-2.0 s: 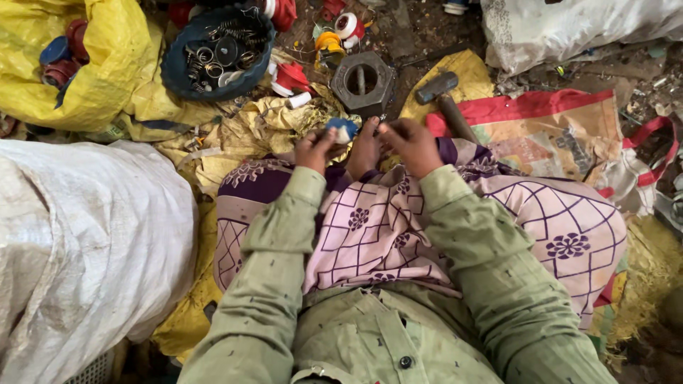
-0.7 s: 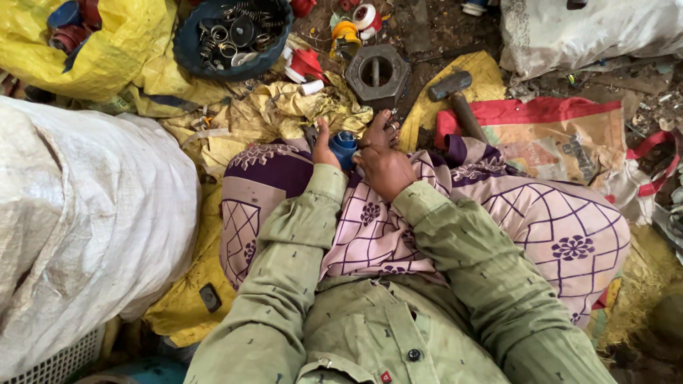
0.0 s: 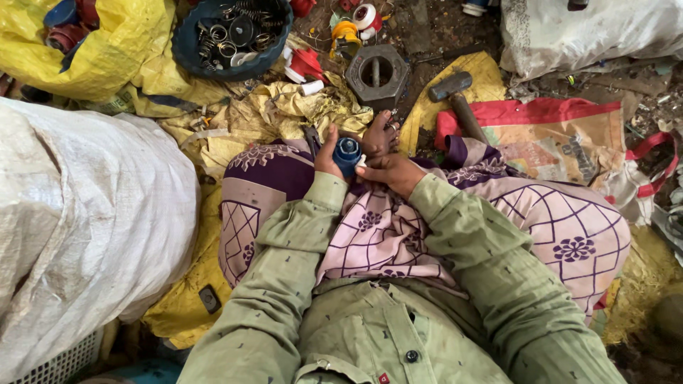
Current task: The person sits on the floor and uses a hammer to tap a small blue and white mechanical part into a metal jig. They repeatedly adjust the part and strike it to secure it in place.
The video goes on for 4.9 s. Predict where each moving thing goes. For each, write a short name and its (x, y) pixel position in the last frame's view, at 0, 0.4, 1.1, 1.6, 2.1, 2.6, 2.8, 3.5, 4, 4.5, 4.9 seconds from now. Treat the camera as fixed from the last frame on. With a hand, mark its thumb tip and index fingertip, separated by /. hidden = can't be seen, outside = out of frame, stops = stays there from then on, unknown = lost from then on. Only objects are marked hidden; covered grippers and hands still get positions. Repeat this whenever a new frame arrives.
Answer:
small blue plastic tap with white tip: (348, 155) (344, 152) (372, 140) (321, 80) (343, 80) (349, 89) (351, 89) (353, 91) (353, 90) (356, 92) (342, 76)
hammer with wooden handle: (460, 105) (460, 105) (460, 105) (460, 105) (464, 84) (445, 42) (423, 30) (379, 61) (377, 61) (371, 62) (386, 56)
left hand: (328, 129)/(347, 138) (333, 128)/(345, 133) (359, 130)/(370, 135) (323, 77)/(326, 83) (353, 78)/(344, 88) (353, 97)/(340, 89) (349, 99)/(338, 89) (356, 100)/(341, 99) (356, 98)/(342, 98) (358, 97)/(343, 94) (349, 86)/(330, 84)
right hand: (358, 171)/(360, 182) (358, 174)/(367, 170) (382, 144)/(388, 148) (482, 86)/(493, 87) (463, 108)/(487, 92) (447, 56)/(450, 68) (416, 49)/(417, 62) (372, 77)/(392, 77) (372, 77)/(392, 72) (369, 76)/(386, 71) (383, 70)/(395, 65)

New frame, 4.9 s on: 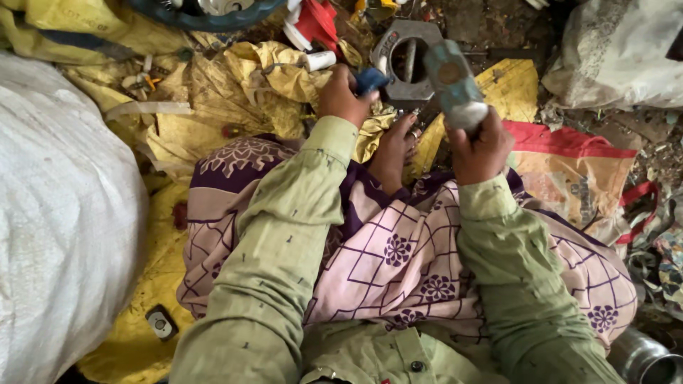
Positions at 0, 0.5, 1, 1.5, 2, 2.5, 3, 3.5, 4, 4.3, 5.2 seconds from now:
small blue plastic tap with white tip: (370, 81) (381, 94) (382, 91) (386, 92) (387, 96) (389, 94) (375, 98) (379, 92) stops
hammer with wooden handle: (461, 101) (470, 89) (440, 93) (463, 96) (468, 98) (499, 81) (479, 86) (417, 95) (425, 92) (558, 88) (444, 84)
left hand: (376, 97)/(352, 87) (392, 114)/(365, 72) (393, 109)/(374, 82) (395, 108)/(374, 87) (395, 109)/(375, 89) (396, 105)/(377, 85) (386, 114)/(365, 94) (392, 111)/(377, 90) (392, 112)/(379, 93) (392, 113)/(377, 96) (391, 116)/(375, 101)
right hand: (453, 121)/(469, 117) (453, 109)/(468, 113) (432, 116)/(450, 118) (440, 121)/(448, 121) (444, 119)/(452, 122) (466, 107)/(471, 105) (459, 114)/(462, 117) (414, 119)/(438, 126) (420, 114)/(438, 121) (490, 119)/(477, 131) (437, 117)/(452, 124)

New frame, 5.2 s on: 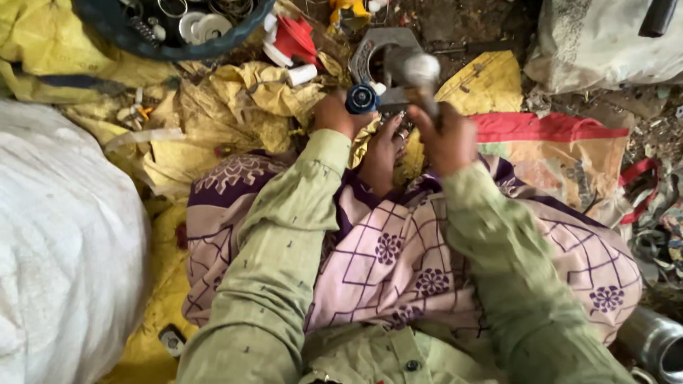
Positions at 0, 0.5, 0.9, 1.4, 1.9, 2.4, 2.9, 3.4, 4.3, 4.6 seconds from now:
small blue plastic tap with white tip: (362, 99) (362, 108) (363, 104) (364, 105) (365, 104) (360, 106) (371, 93) (311, 49) stops
hammer with wooden handle: (417, 82) (398, 96) (481, 110) (560, 97) (557, 92) (467, 79) (470, 132) (490, 139) stops
left hand: (374, 119)/(357, 106) (374, 119)/(355, 107) (373, 122)/(356, 108) (375, 122)/(357, 112) (374, 123)/(359, 111) (368, 122)/(351, 111) (369, 119)/(367, 84) (333, 65)/(308, 32) (333, 67)/(313, 39) (334, 68)/(314, 40)
right hand: (415, 114)/(432, 120) (393, 123)/(417, 118) (425, 114)/(428, 112) (446, 122)/(453, 121) (465, 126)/(471, 119) (450, 113)/(460, 114) (467, 146)/(478, 131) (395, 119)/(399, 106) (370, 114)/(364, 112) (363, 112)/(363, 109)

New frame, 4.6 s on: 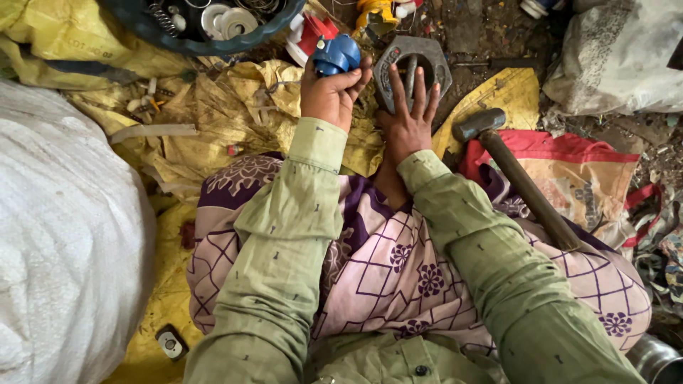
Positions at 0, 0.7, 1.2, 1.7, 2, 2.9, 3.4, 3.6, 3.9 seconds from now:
small blue plastic tap with white tip: (337, 54) (337, 55) (340, 57) (373, 91) (362, 89) (369, 99) stops
left hand: (354, 73)/(336, 43) (355, 74)/(333, 42) (357, 76)/(335, 43) (339, 60)/(373, 71) (340, 59)/(366, 69) (354, 70)/(371, 75) stops
right hand: (378, 118)/(378, 116) (379, 123)/(376, 121) (381, 125)/(378, 120) (455, 76)/(464, 57) (446, 102)/(454, 96) (453, 85)/(456, 68) (450, 95)/(453, 81) (460, 86)/(465, 76) (479, 69)/(483, 63)

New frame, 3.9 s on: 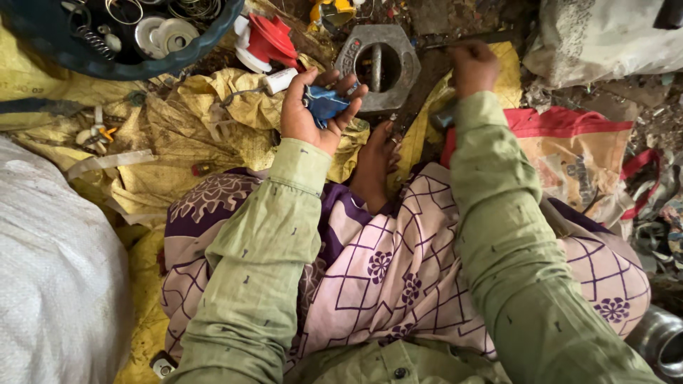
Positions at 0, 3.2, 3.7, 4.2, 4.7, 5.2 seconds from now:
small blue plastic tap with white tip: (326, 105) (341, 108) (346, 105) (344, 96) (354, 101) outside
left hand: (307, 71)/(331, 75) (322, 73)/(348, 77) (329, 75)/(352, 78) (321, 63)/(345, 66) (323, 89)/(322, 46) (236, 69)/(270, 48)

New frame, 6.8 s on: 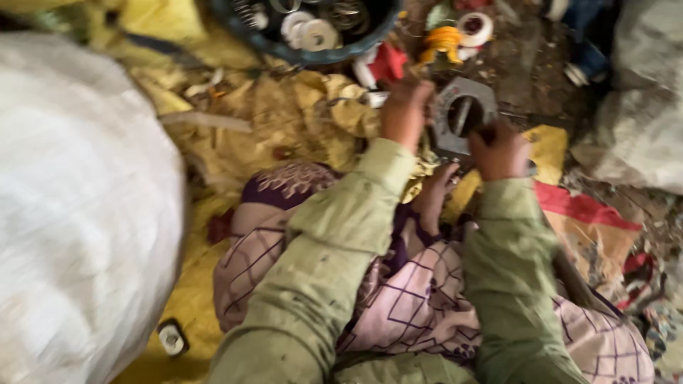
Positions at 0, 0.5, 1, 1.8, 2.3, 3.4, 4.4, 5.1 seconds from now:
hammer with wooden handle: (560, 261) (560, 261) (560, 261) (560, 261) (560, 261) (560, 261) (641, 239) outside
dark blue plastic tap with white collar: (579, 13) (579, 13) (579, 13) (579, 13) (624, 46) (460, 153) (456, 147) (457, 147)
left hand: (427, 84)/(433, 91) (450, 98)/(453, 105) (447, 98)/(451, 105) (456, 99)/(458, 110) (452, 103)/(455, 109) (453, 174)/(430, 132) (452, 170)/(434, 125) (449, 171)/(432, 140)
right hand: (471, 136)/(481, 133) outside (505, 133)/(523, 130) (554, 42)/(590, 29) (619, 78)/(633, 73) (497, 185)/(499, 183) (535, 216)/(542, 221) (592, 240)/(565, 235)

